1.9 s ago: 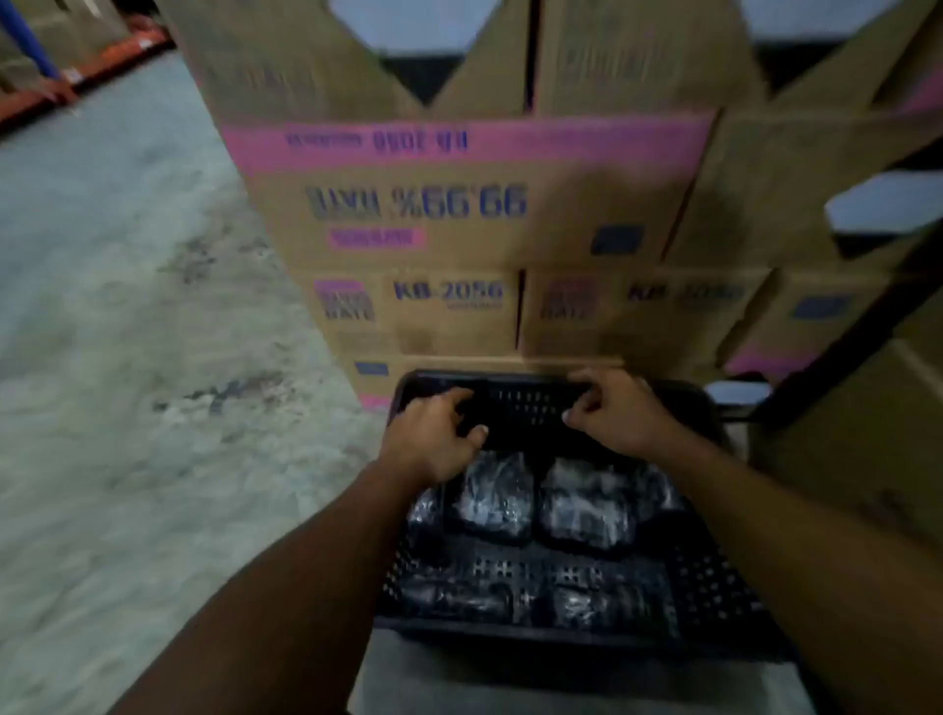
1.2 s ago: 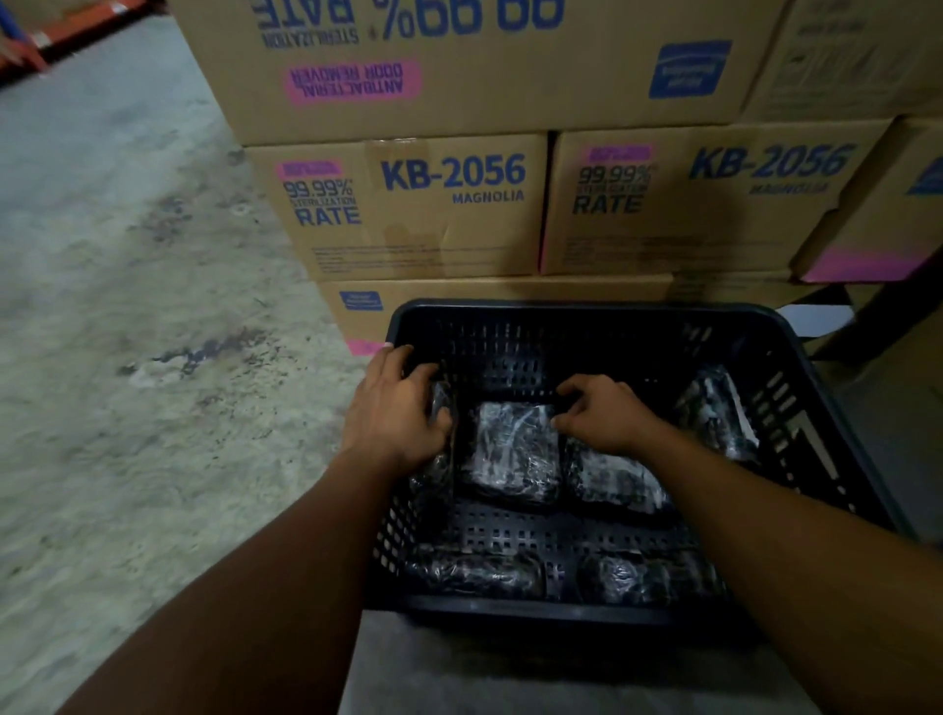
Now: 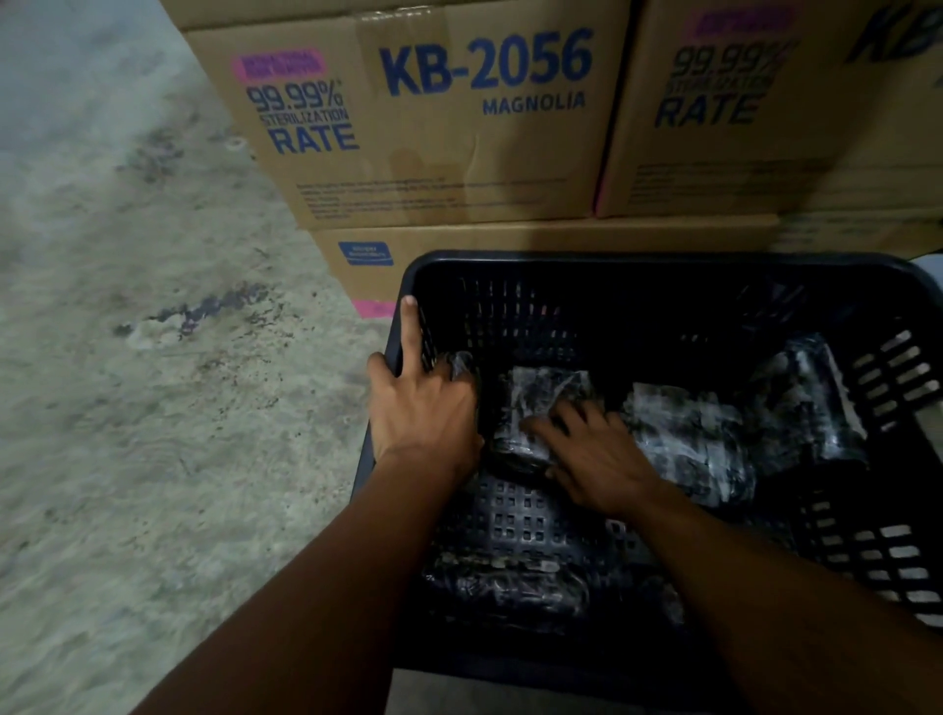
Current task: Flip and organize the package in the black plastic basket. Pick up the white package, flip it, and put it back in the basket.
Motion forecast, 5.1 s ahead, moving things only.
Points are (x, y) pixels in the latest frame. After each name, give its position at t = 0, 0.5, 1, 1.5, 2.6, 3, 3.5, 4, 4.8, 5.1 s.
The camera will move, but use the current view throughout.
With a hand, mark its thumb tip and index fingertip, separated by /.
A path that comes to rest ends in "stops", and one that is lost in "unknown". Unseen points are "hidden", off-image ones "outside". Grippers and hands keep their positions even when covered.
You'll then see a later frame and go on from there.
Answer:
black plastic-wrapped package with white label: (542, 416) (528, 389) (580, 426) (622, 422) (534, 442) (562, 551) (562, 551) (562, 551) (562, 551) hidden
black plastic-wrapped package with white label: (463, 372) (463, 372) (463, 372) (463, 372) (463, 372) (458, 391) (578, 365) (587, 401) (550, 431) (527, 421)
left hand: (480, 420)/(461, 374) (476, 416)/(462, 357) (516, 406)/(481, 346) (564, 405)/(522, 352) (439, 384)/(417, 306) (418, 358)/(421, 308) (522, 362)/(496, 307) (527, 359)/(501, 305) (451, 370)/(415, 302) (461, 371)/(421, 306)
right hand: (553, 470)/(528, 419) (556, 426)/(547, 394) (598, 386)/(593, 350) (643, 302)/(660, 259) (559, 412)/(581, 390) (422, 431)/(473, 369) (631, 360)/(621, 306) (669, 338)/(642, 317) (575, 412)/(605, 391) (555, 415)/(577, 398)

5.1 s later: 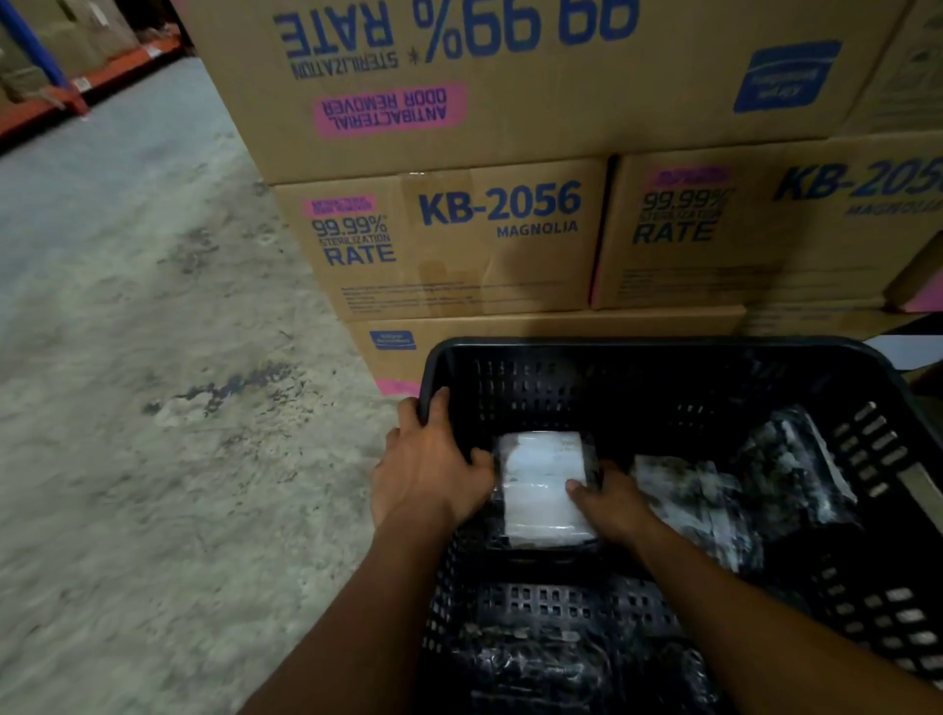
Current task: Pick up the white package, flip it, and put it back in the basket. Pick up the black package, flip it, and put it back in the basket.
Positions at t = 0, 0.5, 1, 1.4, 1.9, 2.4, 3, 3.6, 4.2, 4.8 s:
black plastic-wrapped package with white label: (542, 489) (542, 511) (550, 487) (514, 642) (514, 642) (514, 642) (514, 642) (514, 642) hidden hidden
black plastic-wrapped package with white label: (530, 666) (530, 666) (530, 666) (530, 666) (523, 625) (594, 544) (582, 469) (583, 518) (516, 482) (527, 475)
left hand: (480, 443)/(443, 385) (504, 461)/(487, 379) (531, 513)/(518, 474) (520, 503)/(499, 454) (515, 508)/(486, 448) (546, 513)/(514, 444) (525, 420)/(494, 394) (490, 417)/(454, 381) (462, 474)/(440, 399) (596, 514)/(551, 433)
right hand: (566, 484)/(585, 467) (577, 485)/(595, 462) (580, 525)/(578, 513) (570, 604)/(563, 559) (546, 625)/(533, 552) (623, 467)/(601, 427) (622, 412)/(629, 398) (598, 447)/(596, 430) (529, 468)/(569, 445) (639, 505)/(646, 490)

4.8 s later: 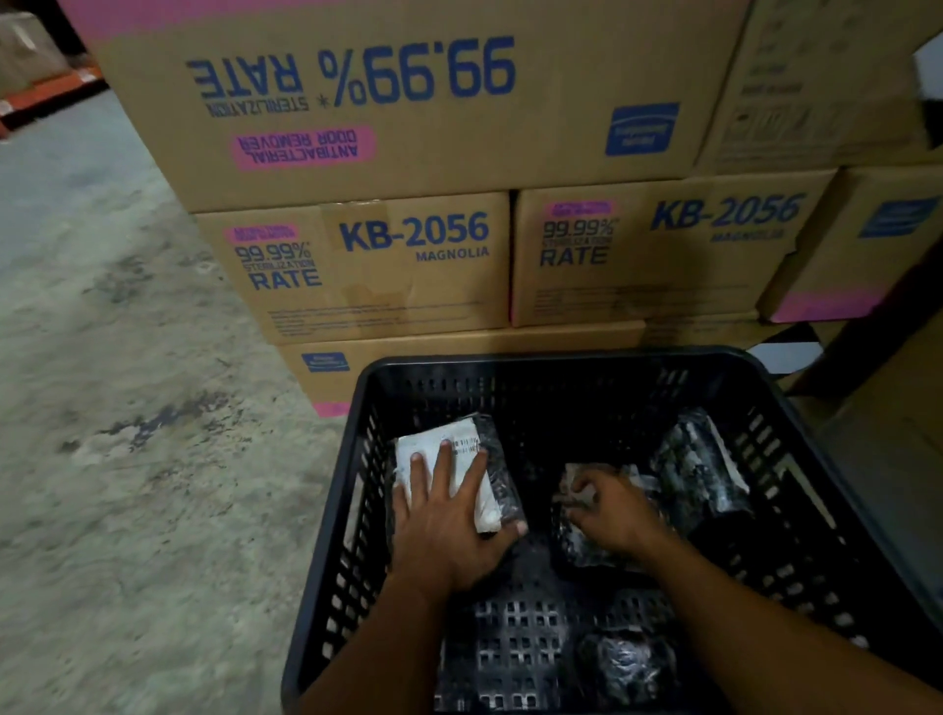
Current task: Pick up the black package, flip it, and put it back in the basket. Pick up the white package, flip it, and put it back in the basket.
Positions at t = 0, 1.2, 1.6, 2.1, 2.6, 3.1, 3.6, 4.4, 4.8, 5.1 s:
black plastic-wrapped package with white label: (601, 516) (616, 496) (566, 454) (547, 458) (567, 499) (592, 501) (560, 481) (590, 549) stops
black plastic-wrapped package with white label: (701, 469) (701, 469) (701, 469) (701, 469) (701, 469) (701, 469) (701, 469) (699, 458) (666, 476) (611, 459)
left hand: (521, 519)/(481, 446) (512, 515)/(476, 440) (533, 455)/(464, 406) (515, 444)/(471, 416) (519, 472)/(487, 429) (483, 443)/(447, 424) (488, 496)/(448, 440) (500, 489)/(459, 441) (503, 501)/(465, 439) (545, 452)/(496, 411)
right hand: (567, 510)/(573, 495) (632, 439)/(635, 437) (627, 423)/(600, 401) (574, 444)/(598, 403) (582, 454)/(583, 420) (594, 447)/(600, 419) (578, 470)/(601, 453) (677, 480)/(703, 433) (658, 467)/(667, 431) (630, 399)/(632, 391)

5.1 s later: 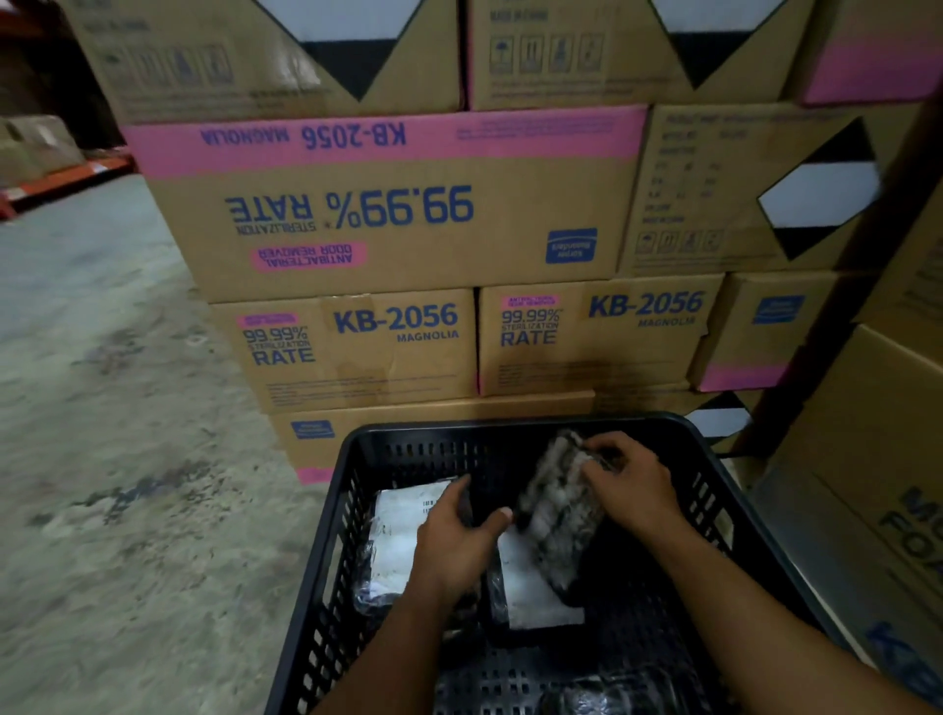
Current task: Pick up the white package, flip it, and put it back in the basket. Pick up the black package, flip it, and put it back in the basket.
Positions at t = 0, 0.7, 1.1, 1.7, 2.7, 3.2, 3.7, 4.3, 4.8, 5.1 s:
black plastic-wrapped package with white label: (560, 509) (489, 497) (505, 483) (500, 499) (524, 534) (531, 547) (527, 593) stops
black plastic-wrapped package with white label: (611, 696) (611, 696) (611, 696) (611, 696) (611, 696) (611, 696) (614, 691) (580, 647) (512, 517) (529, 563)
left hand: (509, 508)/(467, 472) (437, 462)/(451, 468) (453, 454)/(452, 474) (460, 468)/(458, 483) (477, 568)/(433, 500) (482, 571)/(437, 504) (492, 579)/(447, 510) (492, 564)/(466, 505) (477, 499)/(463, 478) (489, 505)/(481, 489)
right hand: (581, 459)/(582, 451) (538, 508)/(516, 459) (545, 454)/(540, 476) (530, 460)/(535, 443) (558, 549)/(567, 526) (554, 546)/(563, 513) (575, 701)/(561, 657) (576, 606)/(568, 563) (564, 484)/(569, 465) (547, 521)/(539, 486)

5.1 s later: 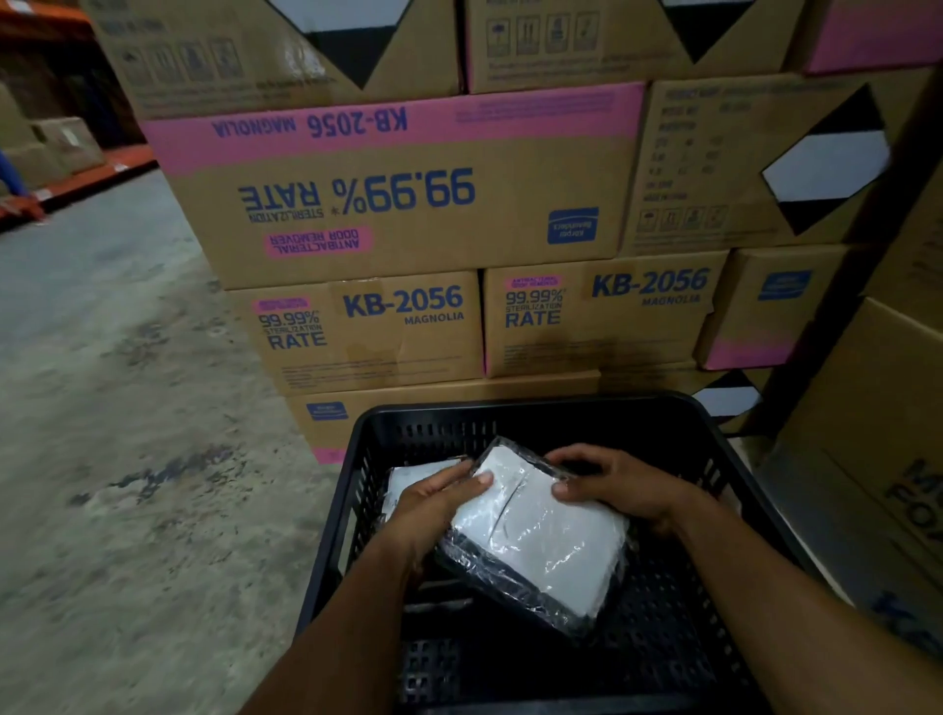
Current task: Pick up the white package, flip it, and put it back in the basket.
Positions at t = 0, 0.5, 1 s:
black plastic-wrapped package with white label: (533, 534) (567, 503) (534, 508)
left hand: (494, 478)/(487, 465) (475, 538)/(445, 492) (477, 542)/(453, 485)
right hand: (549, 493)/(543, 461) (589, 480)/(602, 461) (562, 488)/(586, 476)

